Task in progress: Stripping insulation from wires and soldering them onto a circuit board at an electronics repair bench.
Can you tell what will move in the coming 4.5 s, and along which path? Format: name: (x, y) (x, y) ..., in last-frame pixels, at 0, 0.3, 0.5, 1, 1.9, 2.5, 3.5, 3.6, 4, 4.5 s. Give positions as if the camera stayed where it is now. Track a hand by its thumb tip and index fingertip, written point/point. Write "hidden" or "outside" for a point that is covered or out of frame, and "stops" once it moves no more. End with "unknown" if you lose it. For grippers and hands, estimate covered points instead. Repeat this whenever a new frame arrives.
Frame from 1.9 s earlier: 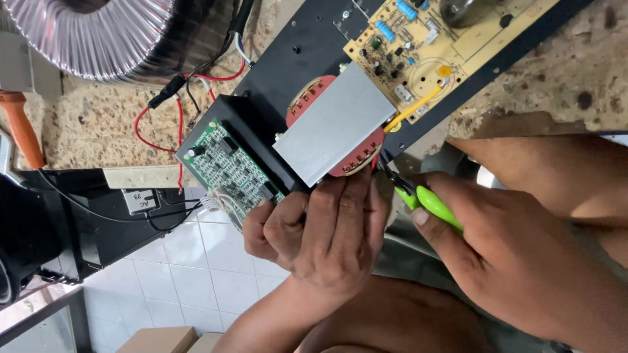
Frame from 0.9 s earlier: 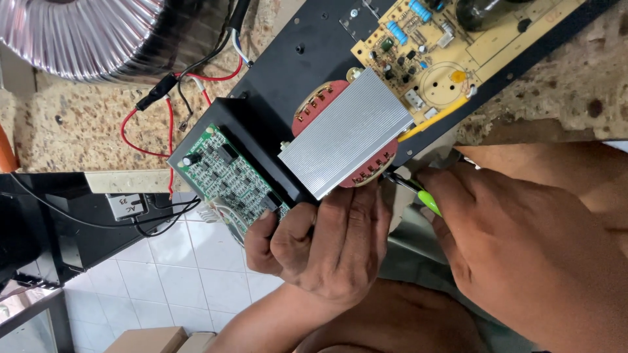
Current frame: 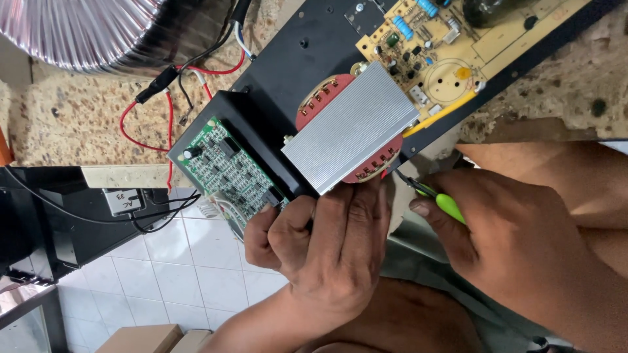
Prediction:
green-handled wire cutters: (434, 197) (429, 199) (432, 199) (428, 199) (476, 275) (471, 263) (466, 251) (464, 244) (467, 226) (484, 244)
left hand: (370, 171)/(370, 198) (371, 176)/(370, 193) (356, 186)/(362, 209) (364, 178)/(364, 194) outside (266, 254)/(275, 257) (297, 267)/(301, 249) (303, 280)/(300, 253) (311, 294)/(308, 278) (296, 259)/(301, 242)
right hand: (423, 210)/(444, 208) (430, 221)/(441, 199) (428, 222)/(444, 197) (433, 218)/(446, 203) (450, 279)/(423, 269) (470, 257)/(454, 250) (458, 247)/(447, 237) (455, 241)/(444, 230) (455, 224)/(445, 216) (482, 246)/(464, 224)

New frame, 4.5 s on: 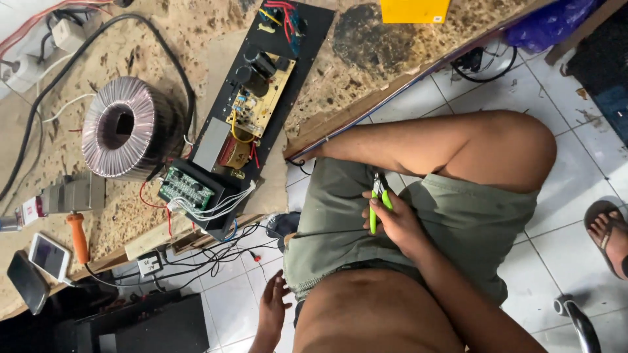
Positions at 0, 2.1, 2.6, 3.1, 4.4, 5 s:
green-handled wire cutters: (379, 201) outside (271, 147) (254, 151) (289, 128) (301, 137)
right hand: (371, 200)/(364, 196) outside (249, 152)/(259, 144) (235, 151)/(241, 144) (270, 135)/(274, 136) (308, 138)/(281, 105)

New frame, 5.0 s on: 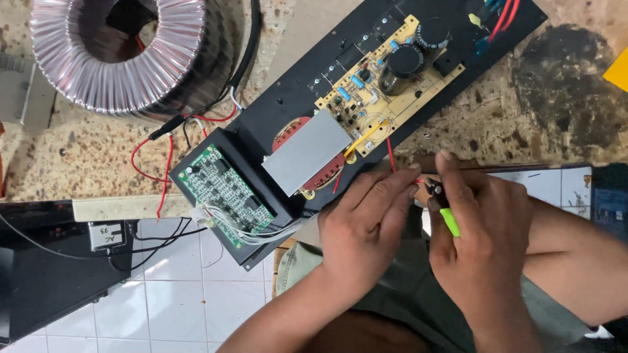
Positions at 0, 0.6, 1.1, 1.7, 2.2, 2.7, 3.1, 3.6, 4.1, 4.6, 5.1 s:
green-handled wire cutters: (444, 208) (439, 205) (440, 202) (454, 208) (438, 156) (453, 183) (468, 174) (472, 228) (367, 209) (397, 187) (401, 207)
red lead wire: (391, 157) (389, 154) (385, 144) (382, 141) (381, 141) (410, 151) (396, 156) (380, 162) stops
red lead wire: (338, 182) (338, 182) (338, 182) (338, 182) (338, 182) (338, 182) (338, 182) (338, 182) (341, 183) (352, 182) (364, 181)
left hand: (407, 187)/(412, 172) (407, 184)/(413, 172) (407, 181)/(415, 165) (404, 172)/(411, 154) (393, 161)/(408, 151) (419, 172)/(414, 157) (432, 165)/(410, 163) (388, 232)/(365, 201) (334, 240)/(324, 212) (355, 199)/(355, 167) (358, 189)/(358, 167)
right hand: (439, 203)/(445, 154) (445, 199)/(433, 152) (446, 199)/(435, 150) (434, 202)/(420, 182) (409, 177)/(423, 123) (439, 194)/(424, 133) (455, 175)/(483, 117) (439, 212)/(454, 204) (336, 192)/(353, 186) (368, 183)/(370, 183) (381, 202)/(377, 176)

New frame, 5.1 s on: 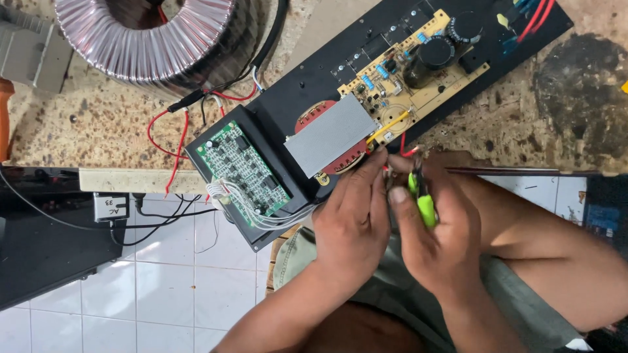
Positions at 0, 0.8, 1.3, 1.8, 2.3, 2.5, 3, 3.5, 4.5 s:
green-handled wire cutters: (422, 197) (406, 199) (409, 197) (406, 183) (419, 200) (419, 198) (430, 199) (421, 193) (446, 194)
red lead wire: (387, 169) (384, 167) (387, 164) (380, 145) (375, 153) (377, 154) (379, 156) (381, 155) (390, 146)
left hand: (379, 176)/(381, 155) (379, 173)/(377, 150) (376, 173)/(381, 152) (374, 182)/(368, 170) (390, 174)/(393, 159) (392, 175)/(395, 160) (391, 175)/(395, 160) (374, 189)/(395, 161) (413, 185)/(396, 165)
right hand: (402, 190)/(400, 165) (395, 195)/(415, 158) (399, 193)/(409, 165) (394, 177)/(413, 141) (416, 191)/(431, 148) (407, 194)/(436, 144) (416, 200)/(405, 175) (420, 186)/(437, 138) (430, 203)/(429, 136)

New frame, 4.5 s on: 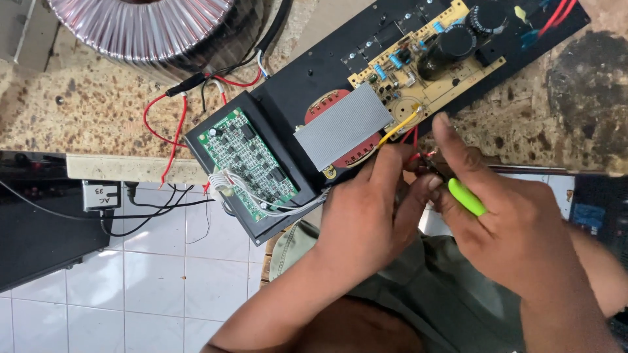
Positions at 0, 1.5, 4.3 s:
green-handled wire cutters: (457, 189) (550, 139) (550, 139)
red lead wire: (405, 138) (400, 144) (409, 169)
left hand: (426, 179)/(408, 158) (395, 188)/(402, 165) outside/(39, 304)
right hand: (439, 198)/(443, 129) (448, 135)/(436, 107) (332, 337)/(317, 301)

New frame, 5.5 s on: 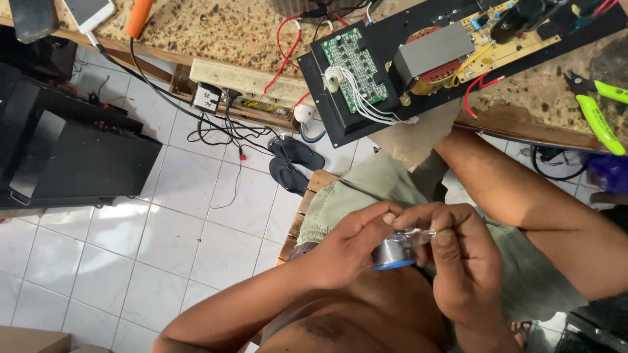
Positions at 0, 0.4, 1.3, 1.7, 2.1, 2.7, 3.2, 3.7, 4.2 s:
blue spool of solder: (394, 252) (361, 200) (322, 209) (309, 182) (295, 156) (358, 213) (384, 219) (388, 224) (389, 228)
clear plastic wrapper: (418, 236) (394, 321) (332, 179) hidden hidden hidden hidden hidden hidden
left hand: (395, 217)/(411, 236) (348, 166)/(377, 184) (323, 181)/(328, 196) (264, 100)/(262, 100) (284, 148)/(301, 142) (340, 198)/(374, 189) (367, 201)/(397, 230) (371, 205)/(393, 243) (372, 220)/(400, 196)
right hand: (440, 231)/(433, 233) (421, 301)/(412, 314) (338, 202)/(339, 173) (392, 210)/(391, 194) (366, 211)/(358, 200) (372, 229)/(366, 202) (396, 224)/(387, 198) (384, 236)/(390, 208) (406, 235)/(404, 219)

